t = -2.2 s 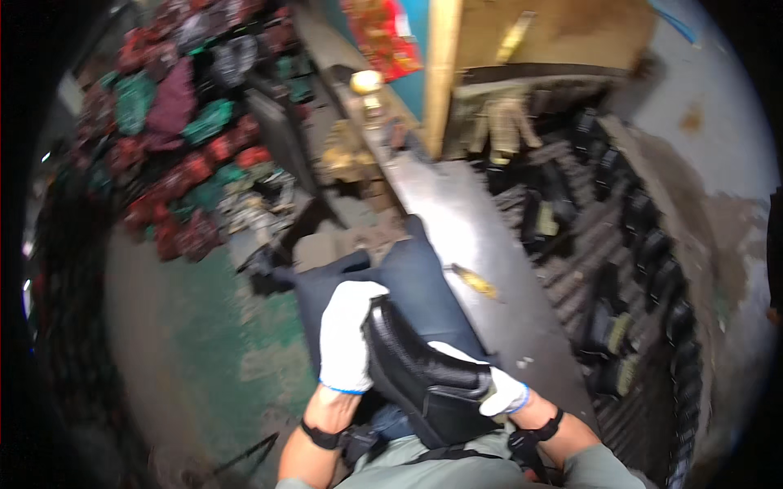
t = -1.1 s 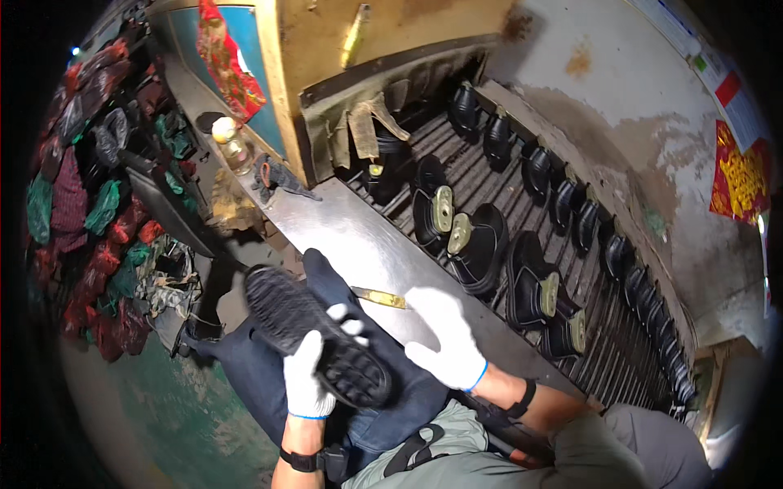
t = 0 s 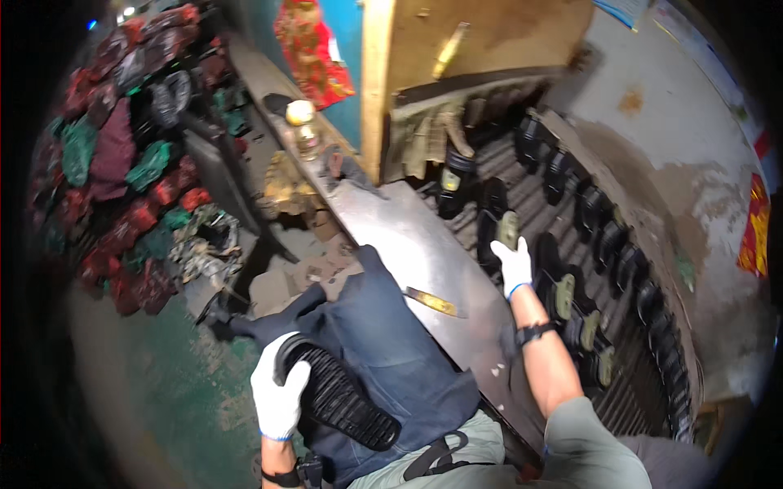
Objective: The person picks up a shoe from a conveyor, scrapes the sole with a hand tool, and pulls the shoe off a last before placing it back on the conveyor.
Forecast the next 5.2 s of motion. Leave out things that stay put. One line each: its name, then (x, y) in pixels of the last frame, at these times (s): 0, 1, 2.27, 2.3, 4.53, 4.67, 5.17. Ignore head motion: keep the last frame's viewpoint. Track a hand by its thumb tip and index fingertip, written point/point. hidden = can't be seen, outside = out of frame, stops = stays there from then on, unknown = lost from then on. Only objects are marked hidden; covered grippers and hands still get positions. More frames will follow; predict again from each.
black leather shoe on last: (495, 226) (402, 368) (311, 388) (321, 388) (287, 330) (284, 395) (366, 419)
black rubber sole: (336, 394) (308, 345) (316, 320) (326, 329) (349, 364) (360, 389) (364, 397)
left hand: (309, 367)/(294, 337) (277, 322)/(309, 268) (338, 412)/(330, 300) (351, 409)/(341, 309) (386, 376)/(298, 349) (392, 397)/(309, 372) (339, 376)/(315, 347)
right hand: (492, 249)/(515, 234) (443, 430)/(443, 329) (390, 418)/(376, 346) (386, 406)/(369, 338) (380, 400)/(377, 354) (421, 401)/(398, 360) (430, 376)/(391, 376)

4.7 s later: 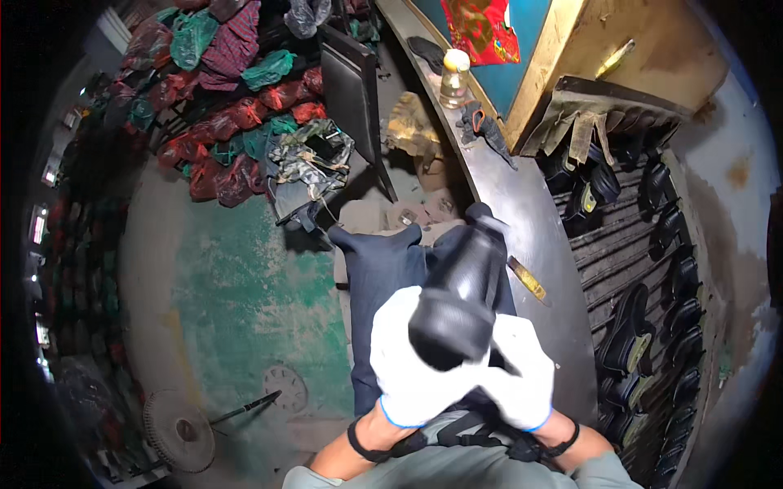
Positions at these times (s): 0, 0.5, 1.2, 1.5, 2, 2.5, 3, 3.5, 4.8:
black leather shoe on last: (459, 293) (465, 350) (403, 323) (401, 326) (428, 344) (576, 324) (630, 316) stops
black leather shoe on last: (582, 205) (582, 205) (582, 205) (582, 205) (582, 205) (582, 205) (582, 205) (582, 205) (480, 332)
black rubber sole: (448, 333) (434, 345) (439, 319) (439, 321) (424, 294) (552, 319) hidden hidden hidden
black rubber sole: (603, 183) (603, 183) (603, 183) (603, 183) (603, 183) (603, 183) (640, 206) (468, 307) (419, 285)
left hand: (475, 351)/(415, 296) (423, 315)/(409, 279) (399, 329)/(431, 326) (404, 330)/(430, 325) (424, 318)/(412, 276) (449, 288)/(457, 263) (472, 317)/(479, 298) (456, 317)/(457, 291) (383, 228)/(444, 217)
right hand: (494, 366)/(492, 317) (502, 347)/(464, 334) (471, 318)/(458, 303) (469, 316)/(460, 294) (428, 425)/(445, 330) (592, 348)/(597, 308) (627, 207)/(621, 205) (563, 269)/(595, 253) (464, 404)/(517, 323)

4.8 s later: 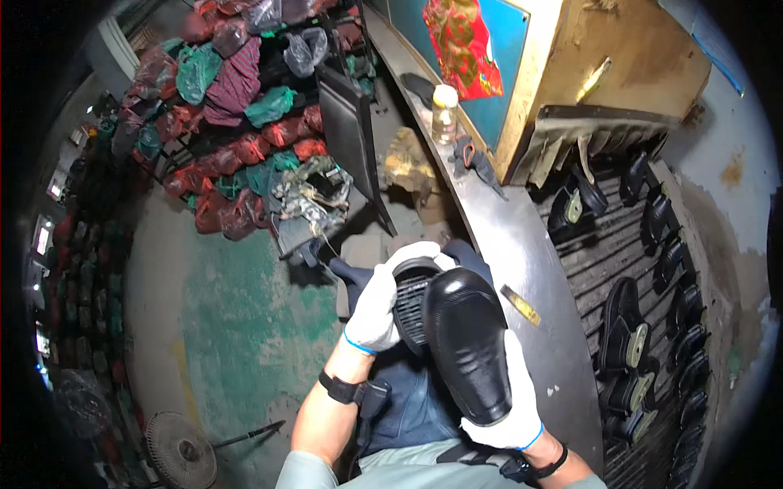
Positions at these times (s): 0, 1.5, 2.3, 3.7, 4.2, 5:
black leather shoe on last: (470, 345) (436, 347) (442, 316) (444, 322) (460, 351) (467, 339)
black rubber sole: (414, 306) (435, 333) (448, 364) (439, 381) (425, 346) (432, 337)
left hand: (381, 258)/(436, 246) (456, 425)/(471, 413) (449, 419)/(455, 396) (475, 396)/(406, 331) (481, 416)/(433, 358) (421, 321)/(415, 298)
right hand: (464, 419)/(509, 339) (473, 306)/(461, 263) (477, 396)/(453, 370) (461, 388)/(483, 338) (515, 354)/(483, 334) (486, 391)/(478, 332)

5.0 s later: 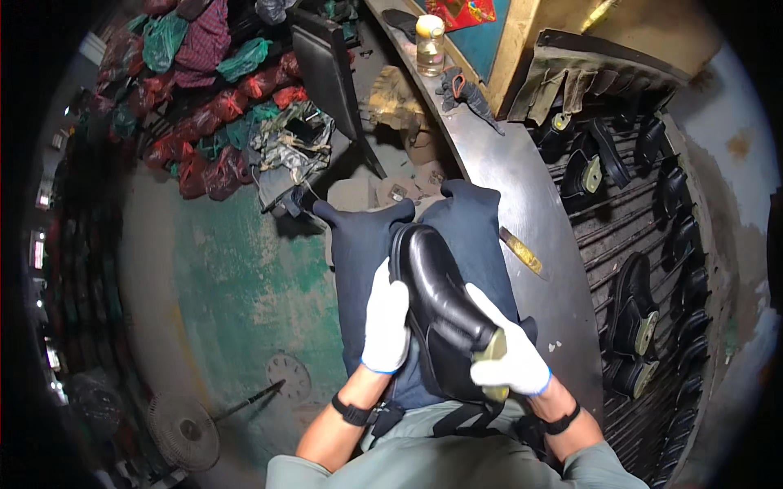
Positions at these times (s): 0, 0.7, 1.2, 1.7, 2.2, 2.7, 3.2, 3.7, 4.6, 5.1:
black leather shoe on last: (450, 312) (400, 341) (617, 286) (629, 286) stops
black leather shoe on last: (582, 175) (582, 175) (582, 175) (594, 183) (601, 187) (580, 254) (452, 319) (432, 321) (419, 320) (430, 290)
black rubber sole: (409, 306) (399, 297) (598, 289) hidden hidden hidden hidden hidden hidden hidden
black rubber sole: (609, 153) (609, 153) (609, 153) (593, 164) (429, 317) (413, 311) (371, 273) (382, 239) (411, 310) (399, 373)
left hand: (400, 281)/(395, 252) (347, 278)/(351, 274) (440, 282)/(450, 278) (453, 292)/(455, 262) (420, 302)/(404, 256) (409, 255)/(421, 212) (354, 236)/(410, 192) (364, 273)/(428, 206) (446, 398)/(470, 383) (456, 388)/(474, 366)
right hand: (476, 367)/(468, 293) (426, 404)/(424, 329) (632, 295)/(630, 276) (581, 200)/(579, 207) (591, 193)/(601, 189) (608, 290)/(565, 246) (462, 397)/(494, 309) (451, 389)/(478, 305) (469, 244)/(438, 214) (472, 417)/(441, 390)

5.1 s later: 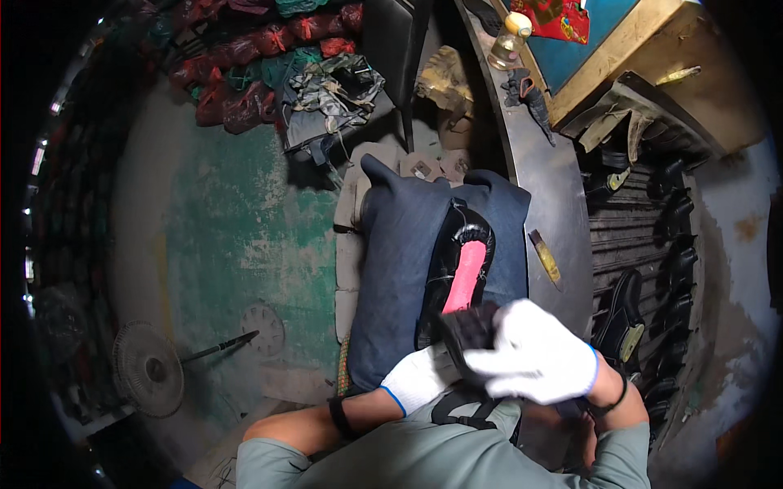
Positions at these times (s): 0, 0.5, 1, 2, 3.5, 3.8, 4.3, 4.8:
black leather shoe on last: (458, 271) (467, 238) (466, 230) (501, 323) (476, 359) (481, 353) (478, 313) (474, 302)
black rubber sole: (471, 340) (473, 303) (465, 262) (450, 310) (437, 357) (441, 345) (440, 307) (439, 302)
yellow-handled knife: (544, 258) (544, 258) (544, 258) (544, 258) (544, 255) (592, 271) (509, 344) (511, 341)
left hand: (455, 376)/(477, 357) (446, 336)/(455, 292) (450, 288)/(419, 243) (429, 291)/(431, 241) (421, 389)/(427, 323) (438, 394)/(425, 312) (475, 399)/(424, 304) (472, 392)/(423, 306)
right hand: (495, 402)/(475, 370) (477, 351)/(477, 307) (488, 300)/(503, 266) (527, 325)/(484, 276) (544, 264)/(551, 253) (589, 268)/(592, 246) (539, 299)/(533, 334) (545, 302)/(522, 331)

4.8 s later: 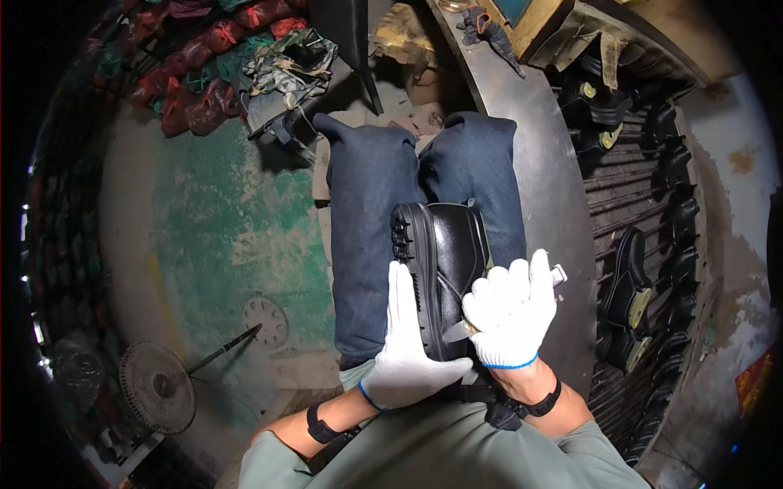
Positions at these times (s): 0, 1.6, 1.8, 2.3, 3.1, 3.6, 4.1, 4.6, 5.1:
black leather shoe on last: (445, 271) (469, 268) (558, 304) (619, 235) (639, 235) stops
black leather shoe on last: (599, 142) (599, 142) (599, 142) (599, 142) (599, 142) (623, 174) (587, 187) (496, 220) (499, 214)
black rubber sole: (414, 271) (421, 253) (516, 341) hidden hidden hidden hidden hidden hidden
black rubber sole: (609, 110) (609, 110) (609, 110) (609, 110) (446, 229) (407, 263) (419, 249) (420, 162) (435, 146)
yellow-handled knife: (502, 306) (547, 154) stops
left hand: (468, 364)/(403, 276) (457, 308)/(405, 241) (501, 328)/(555, 289) (527, 277)/(568, 256) (518, 221)/(512, 199) (446, 203)/(440, 166) (442, 148)/(468, 141) (431, 98)/(479, 93) (462, 127)/(492, 98)
right hand: (535, 257)/(513, 293) (544, 209)/(539, 190) (595, 275)/(547, 262) (629, 242)/(641, 230) (575, 201)/(598, 192) (628, 200)/(612, 173) (600, 247)/(554, 186) (480, 313)/(540, 227) (472, 325)/(525, 229)

